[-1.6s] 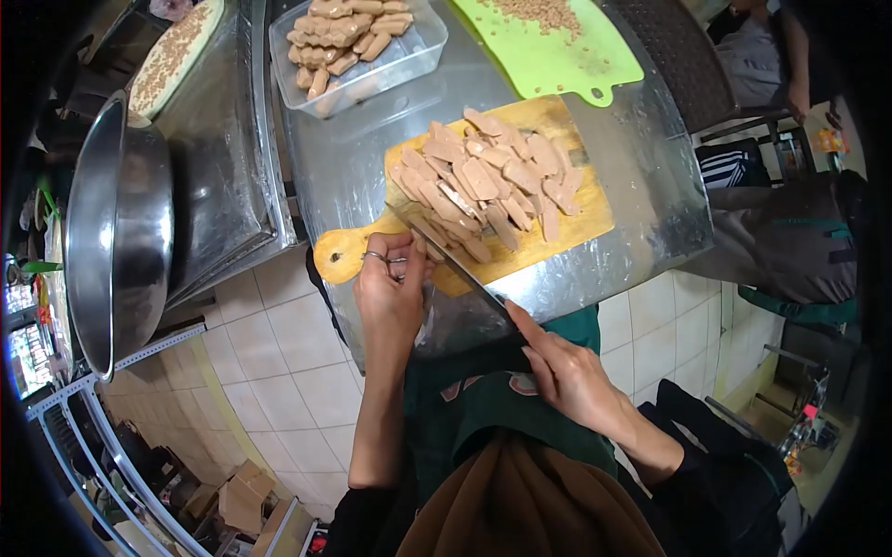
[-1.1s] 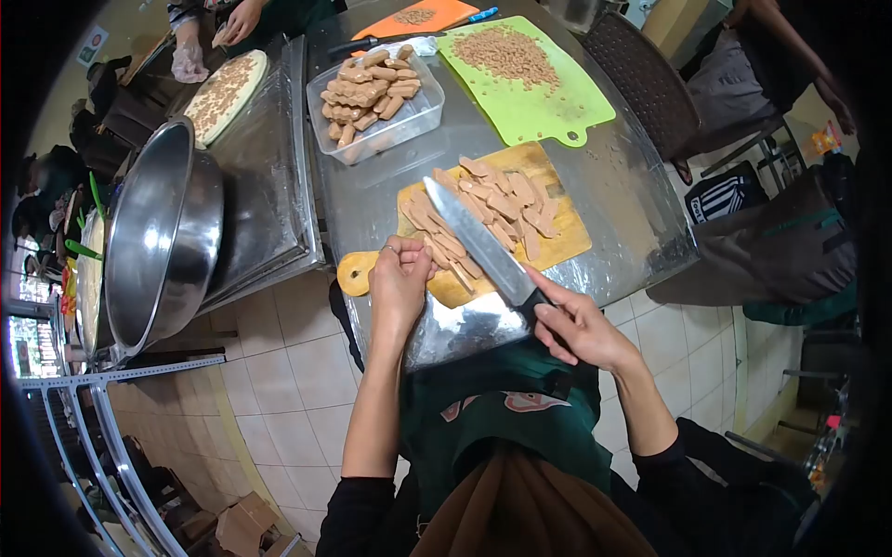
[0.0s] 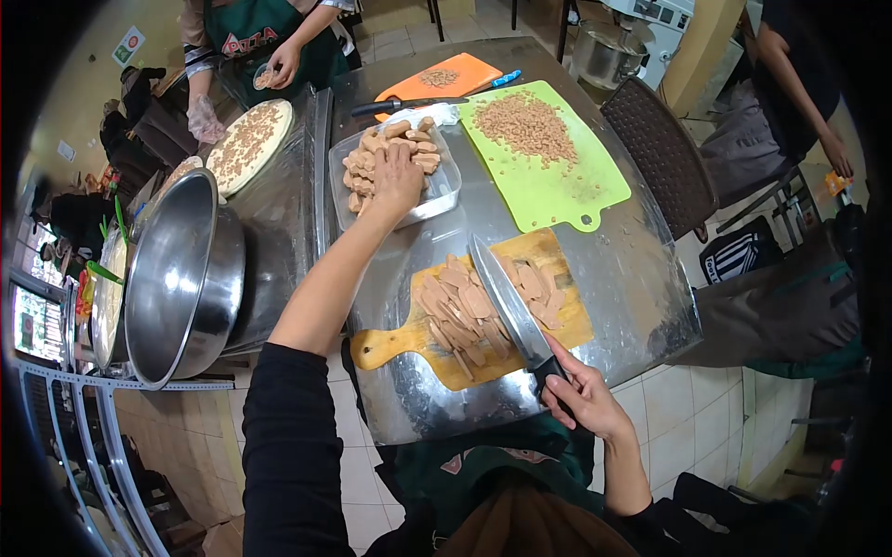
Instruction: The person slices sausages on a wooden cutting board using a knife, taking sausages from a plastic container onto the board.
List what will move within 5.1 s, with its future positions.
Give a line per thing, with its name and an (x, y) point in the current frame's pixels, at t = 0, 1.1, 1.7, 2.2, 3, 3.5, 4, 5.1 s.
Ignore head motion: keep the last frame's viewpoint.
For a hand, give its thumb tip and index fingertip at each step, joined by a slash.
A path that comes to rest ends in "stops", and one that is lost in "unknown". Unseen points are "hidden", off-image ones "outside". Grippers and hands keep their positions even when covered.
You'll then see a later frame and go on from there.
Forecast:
kitchen knife with black handle: (521, 326) (466, 373) (461, 367) (466, 380) (449, 375) (453, 367) (456, 361) (440, 360)
left hand: (415, 185)/(411, 175) (440, 355)/(424, 339) (433, 353)/(420, 344) stops
right hand: (548, 383)/(543, 336) (507, 422)/(494, 379) (511, 431)/(498, 386) (532, 456)/(504, 401) (518, 448)/(486, 389) (508, 435)/(483, 379) (509, 426)/(493, 380) (501, 432)/(474, 379)

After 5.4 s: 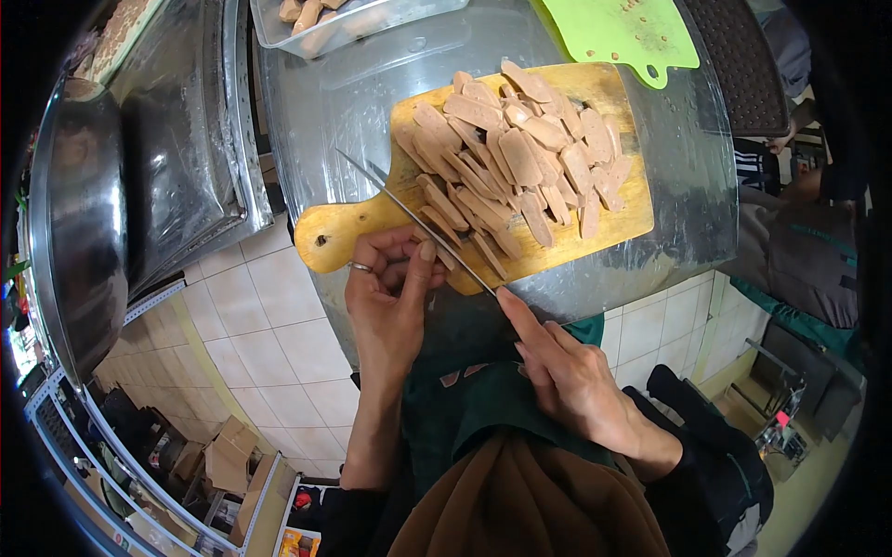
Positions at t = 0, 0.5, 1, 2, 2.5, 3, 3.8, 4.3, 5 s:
kitchen knife with black handle: (449, 251) (433, 236) (450, 244) (573, 232) (579, 231) (629, 196) (697, 202) (664, 217) (714, 166)
short pale sausage: (438, 251) (437, 251) (440, 248) (424, 233) (413, 203) stops
short pale sausage: hidden hidden hidden hidden hidden hidden outside (569, 197) (447, 261)
left hand: (427, 245)/(414, 234) (428, 246)/(412, 234) (429, 243)/(413, 229) (449, 258)/(410, 209) (423, 241)/(402, 188) outside outside (569, 242)/(547, 135) (461, 293)/(419, 240)
right hand: (531, 362)/(509, 290) (510, 336)/(486, 272) (520, 337)/(507, 278) (607, 321)/(602, 253) (610, 326)/(609, 258) (651, 310)/(658, 238) (692, 294)/(705, 247) (662, 322)/(675, 272) (733, 244)/(733, 201)

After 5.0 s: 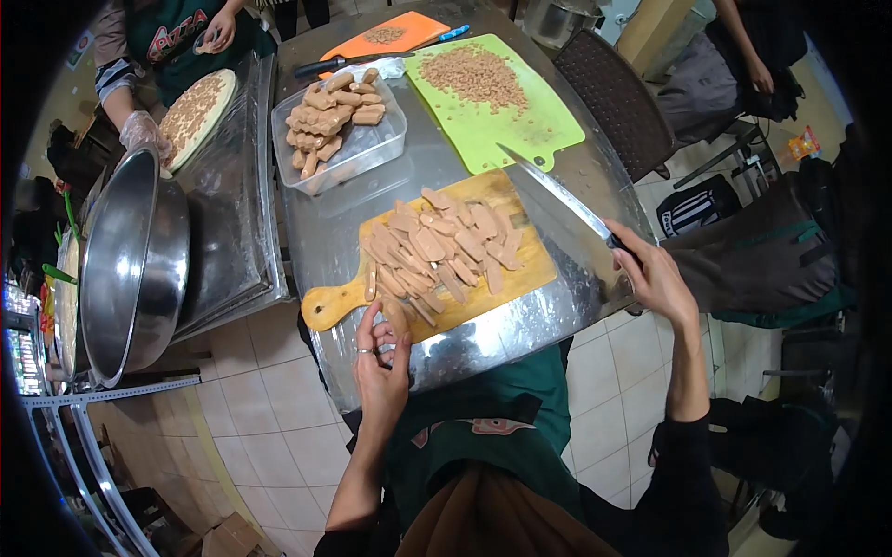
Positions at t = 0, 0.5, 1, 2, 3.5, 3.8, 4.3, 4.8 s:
kitchen knife with black handle: (577, 207) (558, 179) (545, 159) (503, 118) (531, 102) (525, 83) (540, 103) (422, 312)
short pale sausage: (394, 316) (395, 322) (394, 323) (396, 321) (397, 322) (397, 322) (391, 326) (360, 337)
left hand: (406, 339)/(375, 303) (407, 339)/(374, 308) (405, 340)/(374, 311) (407, 339)/(379, 311) (408, 341)/(383, 313) (408, 343)/(382, 314) (401, 346)/(370, 315) (370, 351)/(341, 327)
right hand: (616, 256)/(606, 225) (620, 203)/(599, 179) (596, 183)/(578, 160) (536, 146)/(523, 124) (571, 111)/(561, 98) (572, 89)/(560, 76) (570, 138)/(560, 132) (468, 381)/(454, 329)

